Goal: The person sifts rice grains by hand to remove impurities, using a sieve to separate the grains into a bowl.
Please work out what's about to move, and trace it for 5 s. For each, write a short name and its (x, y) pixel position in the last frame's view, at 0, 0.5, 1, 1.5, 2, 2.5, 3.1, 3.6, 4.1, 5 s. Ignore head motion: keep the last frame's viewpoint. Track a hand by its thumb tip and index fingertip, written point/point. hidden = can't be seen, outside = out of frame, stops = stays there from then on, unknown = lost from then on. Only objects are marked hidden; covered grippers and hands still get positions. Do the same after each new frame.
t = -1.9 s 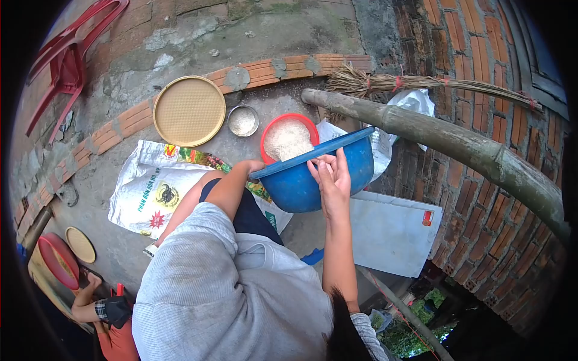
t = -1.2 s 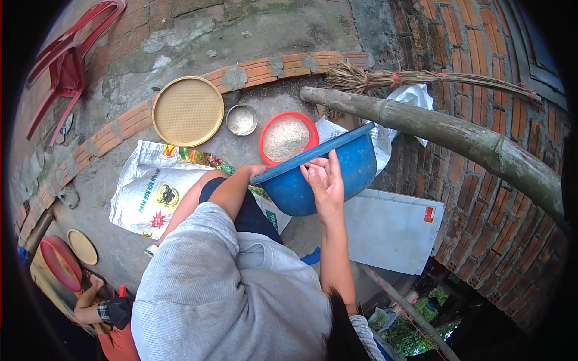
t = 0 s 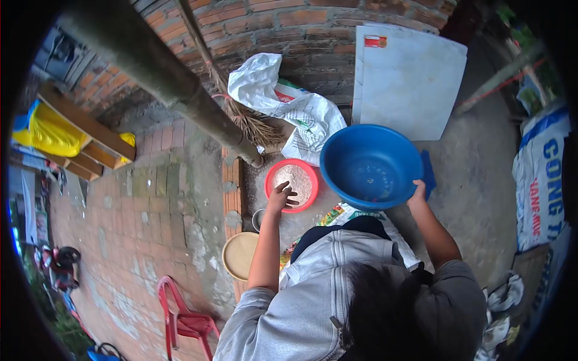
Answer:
blue plastic basin: (371, 167) (399, 178) (387, 169) stops
red plastic bowl of rice: (293, 185) (293, 185) (293, 185) (294, 184) (315, 190) stops
round woven sieve: (242, 255) (242, 255) (242, 255) (242, 255) (248, 256) (247, 255) (279, 208) (334, 194) (342, 185) (343, 185)
left hand: (289, 188)/(287, 181) (272, 218)/(275, 217) (260, 255)/(262, 254) (257, 277)/(261, 284) (260, 262)/(260, 272) (251, 264)/(249, 277) (251, 224)/(253, 222) (307, 194)/(307, 193) (297, 183)/(300, 181) (334, 182)/(329, 176)
right hand: (414, 179)/(408, 172) (392, 210)/(386, 216) (315, 201)/(321, 201) (315, 190)/(316, 191) (336, 202)/(336, 201) (331, 208)/(335, 204) (302, 193)/(299, 198) (355, 179)/(354, 179) (369, 185)/(371, 184) (371, 185)/(369, 184)

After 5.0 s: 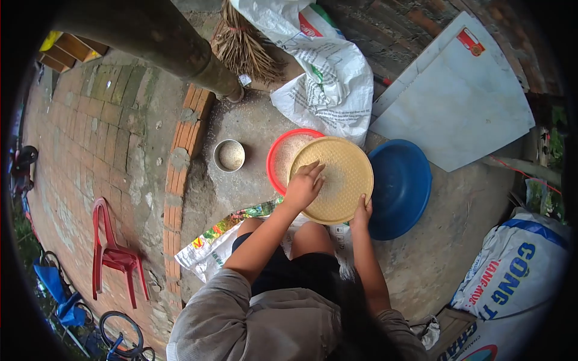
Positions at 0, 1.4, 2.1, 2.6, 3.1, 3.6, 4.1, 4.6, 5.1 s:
round woven sieve: (331, 180) (139, 233) (148, 356) (125, 330) (103, 271) (100, 241) (129, 217) (288, 174) (386, 197)
left hand: (324, 178)/(322, 166) (94, 300)/(88, 283) outside outside (105, 342)/(95, 327) (78, 321)/(67, 299) (70, 288)/(60, 263) (62, 243)/(42, 186) (395, 300)/(412, 287)
right hand: (364, 195)/(361, 189) (141, 224)/(135, 205) (120, 360)/(114, 349) (89, 331)/(87, 323) (58, 263)/(56, 250) (52, 234)/(46, 199) (134, 253)/(115, 184) (450, 209)/(438, 164) (459, 244)/(461, 221)

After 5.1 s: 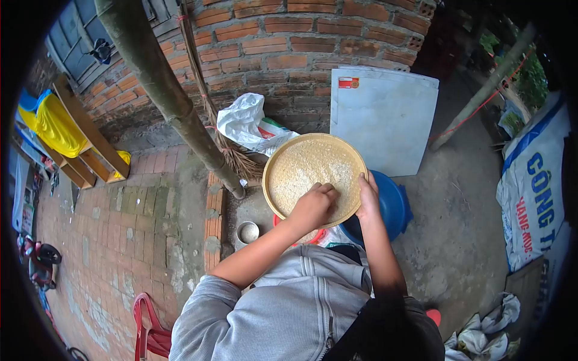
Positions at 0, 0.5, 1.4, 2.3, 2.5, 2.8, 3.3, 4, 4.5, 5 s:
round woven sieve: (315, 180) (307, 181) (271, 189) (256, 198) (252, 194) (258, 192) (264, 187) (259, 187) (248, 193) (185, 258)
left hand: (334, 208)/(336, 196) (297, 179)/(297, 175) (224, 202)/(225, 200) (210, 213)/(227, 204) (199, 209)/(211, 197) (220, 204)/(218, 196) (223, 198)/(225, 191) (218, 201)/(218, 192) (212, 213)/(213, 205) (173, 289)/(171, 284)
right hand: (362, 173)/(357, 165) (349, 170)/(343, 163) (307, 171)/(302, 167) (295, 175)/(289, 170) (291, 171)/(285, 165) (283, 172)/(282, 158) (279, 206)/(273, 203) (279, 178)/(276, 174) (262, 198)/(257, 196) (233, 220)/(231, 219)

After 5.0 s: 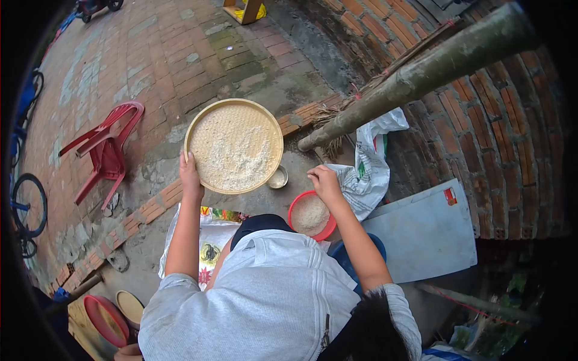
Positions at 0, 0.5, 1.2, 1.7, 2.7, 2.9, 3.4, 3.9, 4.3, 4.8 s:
round woven sieve: (234, 145) (192, 171) (339, 180) (363, 205) (378, 234) (383, 240) (373, 224) (377, 216) (396, 208) (390, 215)
left hand: (191, 153)/(193, 146) (156, 187)/(156, 181) (307, 155)/(307, 146) (379, 219)/(389, 205) (345, 187)/(347, 185) (341, 207)/(351, 195) (364, 189)/(366, 186) (434, 236)/(416, 234) (401, 294)/(403, 293) (357, 356)/(360, 353)
right hand: (310, 176)/(309, 174) (290, 178)/(286, 167) (378, 194)/(367, 185) (389, 228)/(381, 216) (391, 259)/(387, 249) (393, 266)/(388, 256) (389, 251)/(382, 240) (394, 243)/(388, 233) (404, 216)/(397, 203) (354, 223)/(346, 212)

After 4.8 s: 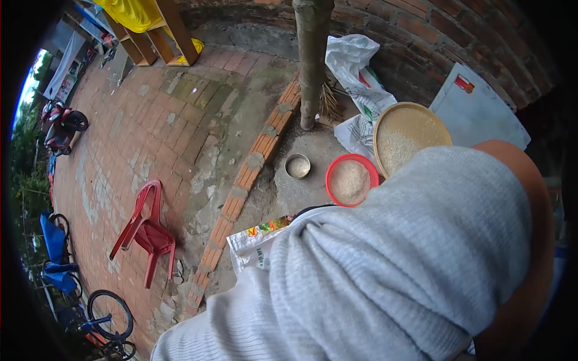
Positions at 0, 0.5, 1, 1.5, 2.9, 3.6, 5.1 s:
round woven sieve: (411, 137) (418, 150) (431, 146) (433, 156) (465, 238) (445, 169) (317, 132)
left hand: (439, 311)/(444, 305) (467, 332)/(471, 328) (464, 213)/(474, 209) (431, 194)/(440, 184) (442, 189)/(442, 188) (425, 137)/(423, 141) (270, 137)/(281, 134)
right hand: (381, 165)/(367, 159) (451, 179)/(440, 169) (467, 189)/(457, 171) (464, 191)/(454, 178) (465, 271)/(463, 262) (465, 198)/(459, 190) (333, 178)/(327, 174)

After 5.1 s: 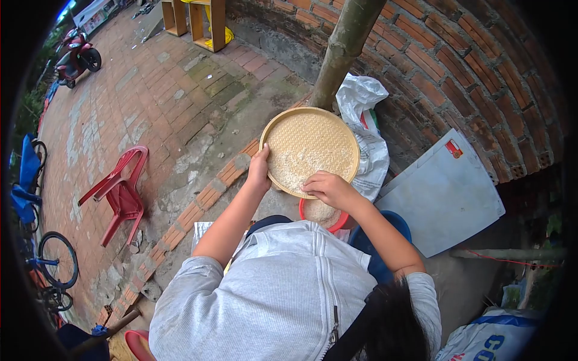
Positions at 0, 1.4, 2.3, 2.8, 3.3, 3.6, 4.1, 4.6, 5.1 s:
round woven sieve: (309, 153) (202, 160) (251, 164) (328, 167) (342, 172) (350, 174) (356, 174) (356, 173) (362, 176)
left hand: (268, 144)/(278, 145) (173, 181)/(180, 176) (210, 163)/(219, 163) (300, 148)/(296, 131) (357, 195)/(366, 189) (359, 167)/(367, 159) (347, 197)/(355, 195) (348, 208)/(356, 205) (358, 189)/(362, 188)
right hand: (311, 194)/(307, 190) (286, 163)/(286, 159) (311, 150)/(291, 159) (369, 175)/(358, 169) unknown

